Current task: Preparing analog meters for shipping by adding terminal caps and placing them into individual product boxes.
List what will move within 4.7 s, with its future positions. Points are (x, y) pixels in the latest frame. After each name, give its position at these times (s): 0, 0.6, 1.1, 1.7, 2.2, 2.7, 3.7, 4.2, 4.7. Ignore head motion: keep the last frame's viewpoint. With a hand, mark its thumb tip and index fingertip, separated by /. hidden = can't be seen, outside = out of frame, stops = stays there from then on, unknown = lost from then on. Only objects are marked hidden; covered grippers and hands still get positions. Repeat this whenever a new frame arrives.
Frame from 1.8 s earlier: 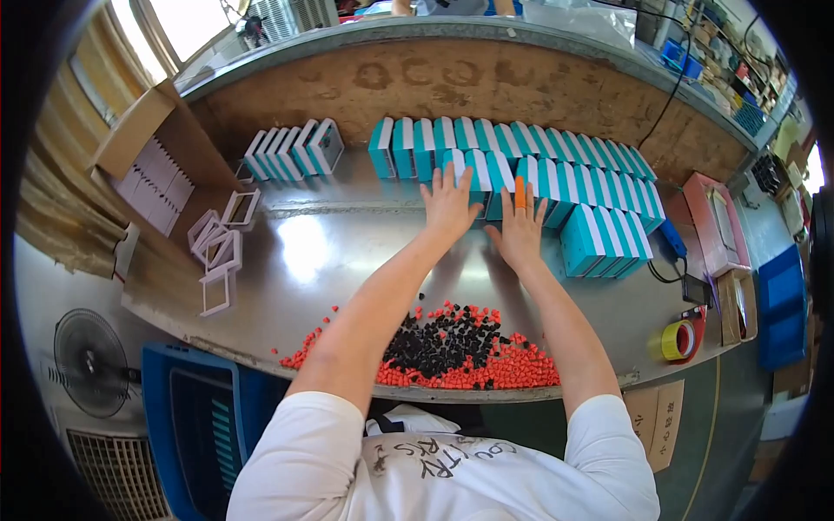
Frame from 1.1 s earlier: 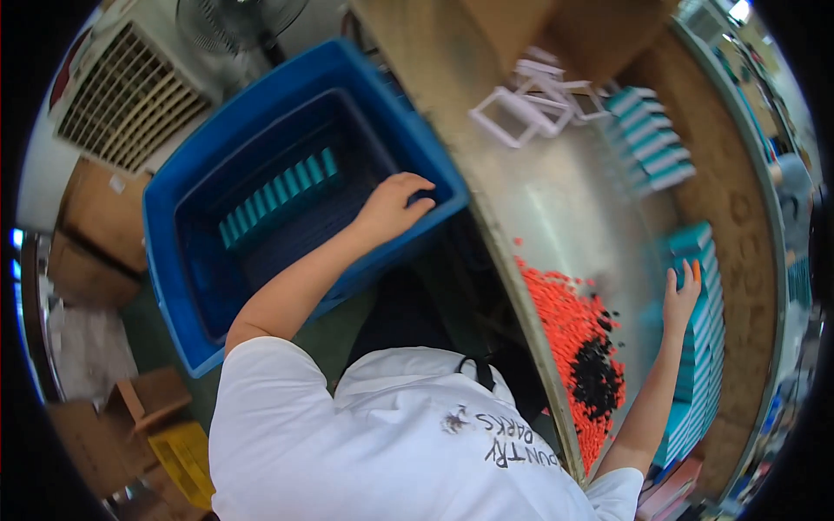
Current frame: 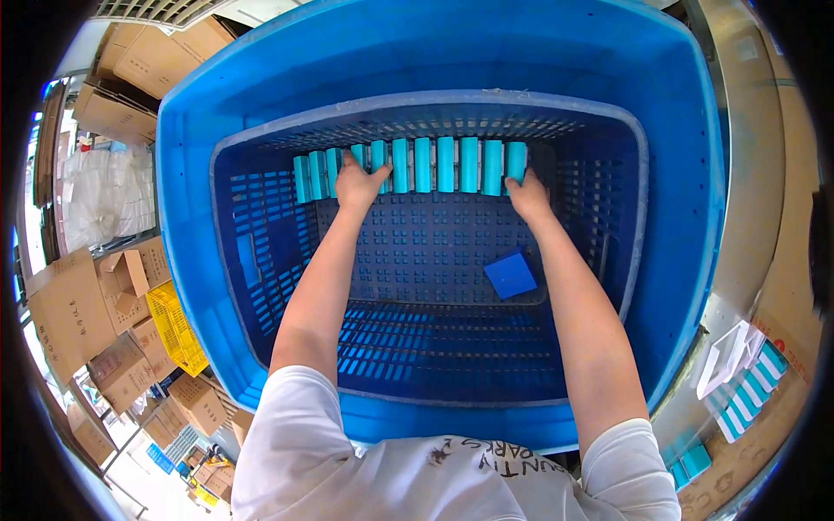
teal analog meter: (358, 160) (365, 165) (349, 204) outside outside (662, 492) outside stops
teal analog meter: (380, 162) (386, 167) (378, 195) (693, 468) (638, 473) (651, 440) (698, 348) (704, 313) (704, 313)
teal analog meter: (401, 165) (407, 170) (403, 192) (688, 472) (630, 477) (643, 449) (668, 399) (680, 370) (680, 370)
teal analog meter: (424, 164) (429, 170) (433, 185) (689, 457) (623, 474) (635, 444) (635, 444) (661, 440) (659, 454)
teal analog meter: (446, 164) (452, 171) (461, 174) (693, 419) (618, 459) (624, 434) (624, 434) (624, 434) (631, 444)
teal analog meter: (469, 164) (476, 172) (496, 177) (682, 459) (605, 483) (612, 468) (612, 468) (612, 468) (615, 483)
teal analog meter: (493, 167) (499, 174) (537, 192) outside outside (600, 510) (606, 507) (603, 505) outside
teal analog meter: (516, 164) (523, 170) (581, 198) outside outside outside outside stops
left hand: (390, 169)/(349, 155) (394, 172)/(355, 148) (383, 198)/(350, 169) (669, 472)/(724, 470) (622, 493)/(650, 486) (687, 422)/(696, 405) (647, 458)/(669, 447) (628, 483)/(649, 475) (617, 472)/(634, 475)
right hand: (507, 177)/(531, 166) (513, 187)/(535, 178) (563, 226)/(606, 199) (637, 519)/(650, 520) (575, 513)/(576, 518) (588, 513)/(596, 519) (602, 502)/(609, 509) (600, 498)/(607, 503) (607, 486)/(622, 489)

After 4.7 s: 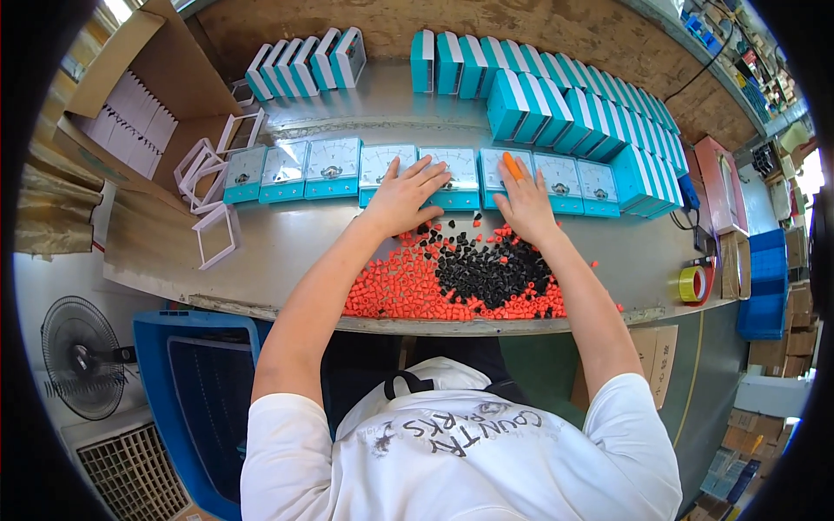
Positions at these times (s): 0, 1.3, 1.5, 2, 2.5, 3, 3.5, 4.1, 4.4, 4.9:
teal analog meter: (245, 175) (269, 157) (282, 156) (284, 167) (284, 167) (288, 177) (289, 190) stops
teal analog meter: (384, 171) (465, 188) stops
teal analog meter: (451, 177) (520, 191) stops
teal analog meter: (503, 177) (566, 192) stops
teal analog meter: (598, 188) (598, 188) (598, 188) (598, 188) (598, 188) (637, 203) stops
small stack of teal and white boxes: (646, 181) (666, 192) (674, 194) stops
left hand: (439, 212)/(445, 175) (274, 170)/(254, 150) (290, 167)/(267, 148) (351, 179)/(331, 141) (351, 161)/(329, 133) (322, 182)/(288, 158) (458, 233)/(459, 231) (438, 214)/(438, 207) (441, 211)/(434, 206) (447, 212)/(450, 201)
right hand: (495, 197)/(503, 162) (629, 197)/(658, 180) (645, 202)/(670, 186) (541, 212)/(561, 176) (528, 199)/(550, 162) (590, 194)/(619, 180) (503, 244)/(505, 242) (512, 231)/(513, 228) (508, 213)/(509, 208) (498, 213)/(508, 209)

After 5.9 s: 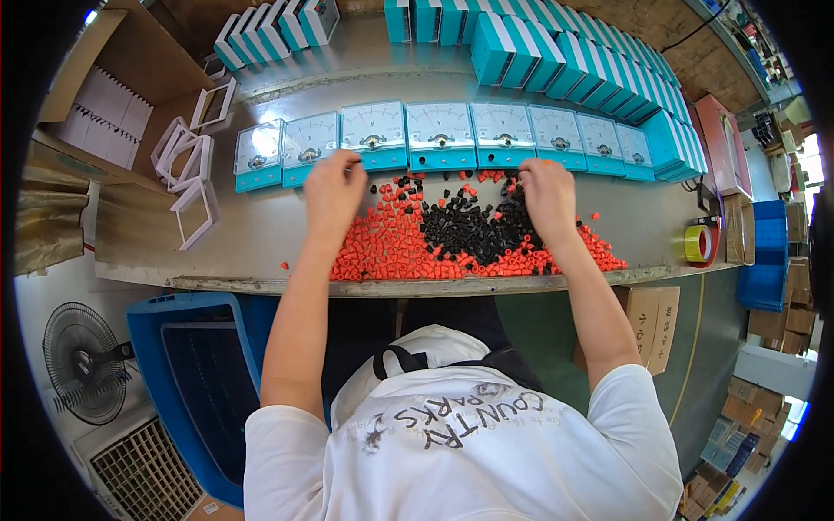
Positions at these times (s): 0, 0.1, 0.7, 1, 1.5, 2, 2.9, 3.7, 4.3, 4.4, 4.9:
left hand: (367, 169)/(363, 164) (350, 165)/(345, 161) (351, 168)/(341, 166) (354, 169)/(351, 162) (350, 167)/(355, 152) (362, 194)/(362, 186) (287, 181)/(281, 176) (331, 192)/(333, 186) (236, 187)/(234, 179) (231, 187)/(228, 181) (233, 187)/(228, 189)
right hand: (525, 174)/(524, 174) (546, 168)/(544, 162) (547, 160)/(549, 156) (542, 160)/(557, 161) (543, 159)/(556, 162) (517, 183)/(518, 181) (601, 165)/(601, 163) (595, 159)/(604, 159) (504, 197)/(505, 193) (505, 195)/(505, 195) (618, 174)/(619, 171)

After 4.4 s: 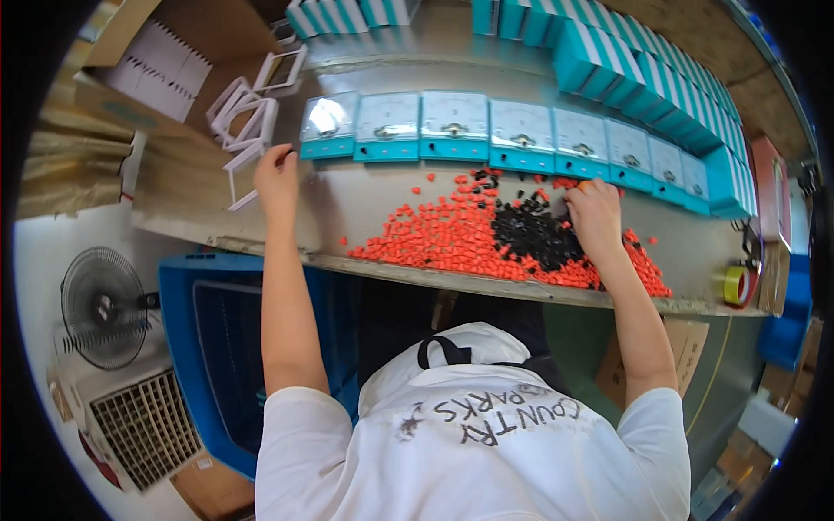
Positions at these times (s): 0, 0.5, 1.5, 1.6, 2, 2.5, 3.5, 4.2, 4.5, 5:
left hand: (293, 153)/(290, 146) (293, 153)/(288, 155) (308, 150)/(304, 145) (307, 149)/(303, 140) (387, 178)/(389, 170) (383, 153)/(380, 146) (392, 156)/(384, 152) (384, 153)/(390, 135) (399, 205)/(408, 194) (403, 151)/(401, 147)
right hand: (570, 204)/(570, 203) (675, 201)/(677, 198) (691, 198)/(696, 200) (691, 195)/(696, 199) (640, 170)/(647, 179) (444, 183)/(442, 180) (463, 156)/(462, 153) (467, 182)/(467, 180) (473, 195)/(473, 193) (529, 161)/(527, 156)

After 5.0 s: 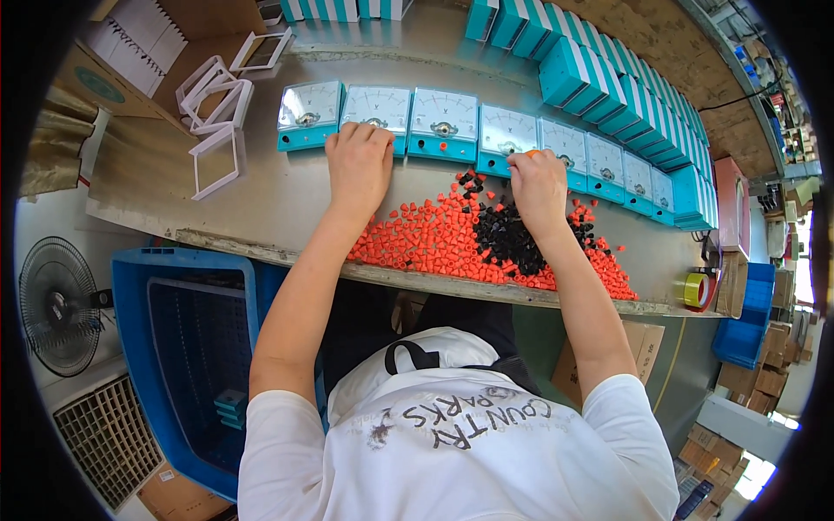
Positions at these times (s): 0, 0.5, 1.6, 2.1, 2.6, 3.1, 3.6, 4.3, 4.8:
left hand: (391, 148)/(390, 143) (393, 153)/(393, 145) (305, 140)/(302, 132) (308, 140)/(301, 136) (370, 207)/(373, 198) (320, 136)/(320, 129) (325, 140)/(319, 134) (448, 181)/(455, 173) (447, 165)/(451, 157)
right hand: (515, 169)/(513, 164) (515, 170)/(513, 166) (490, 188)/(494, 188) (540, 172)/(540, 168) (521, 169)/(535, 168) (525, 166)/(538, 166) (522, 188)/(526, 187) (569, 181)/(569, 178) (558, 174)/(568, 177)

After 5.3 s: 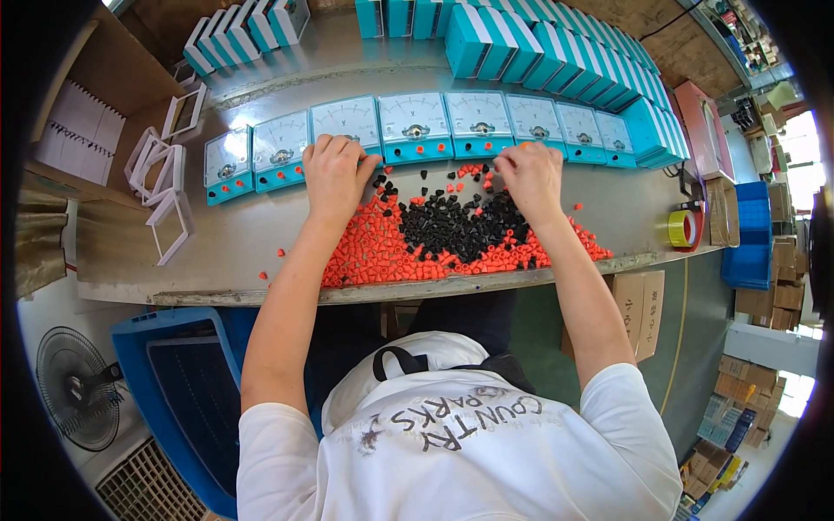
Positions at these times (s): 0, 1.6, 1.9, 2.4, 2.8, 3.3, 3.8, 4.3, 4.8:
left hand: (371, 162)/(362, 158) (495, 150)/(494, 144) (499, 157)/(492, 152) (491, 180)/(498, 174) (517, 165)/(514, 162) (531, 150)/(528, 144) (533, 153)/(542, 145) (550, 141)/(556, 137) (535, 207)/(534, 204)
right hand: (500, 159)/(504, 162) (543, 151)/(553, 154) (540, 145)/(552, 150) (551, 168)/(551, 169) (578, 157)/(579, 155) (576, 180)/(582, 190) (595, 159)/(593, 157) (582, 162)/(590, 168) (567, 219)/(566, 214)

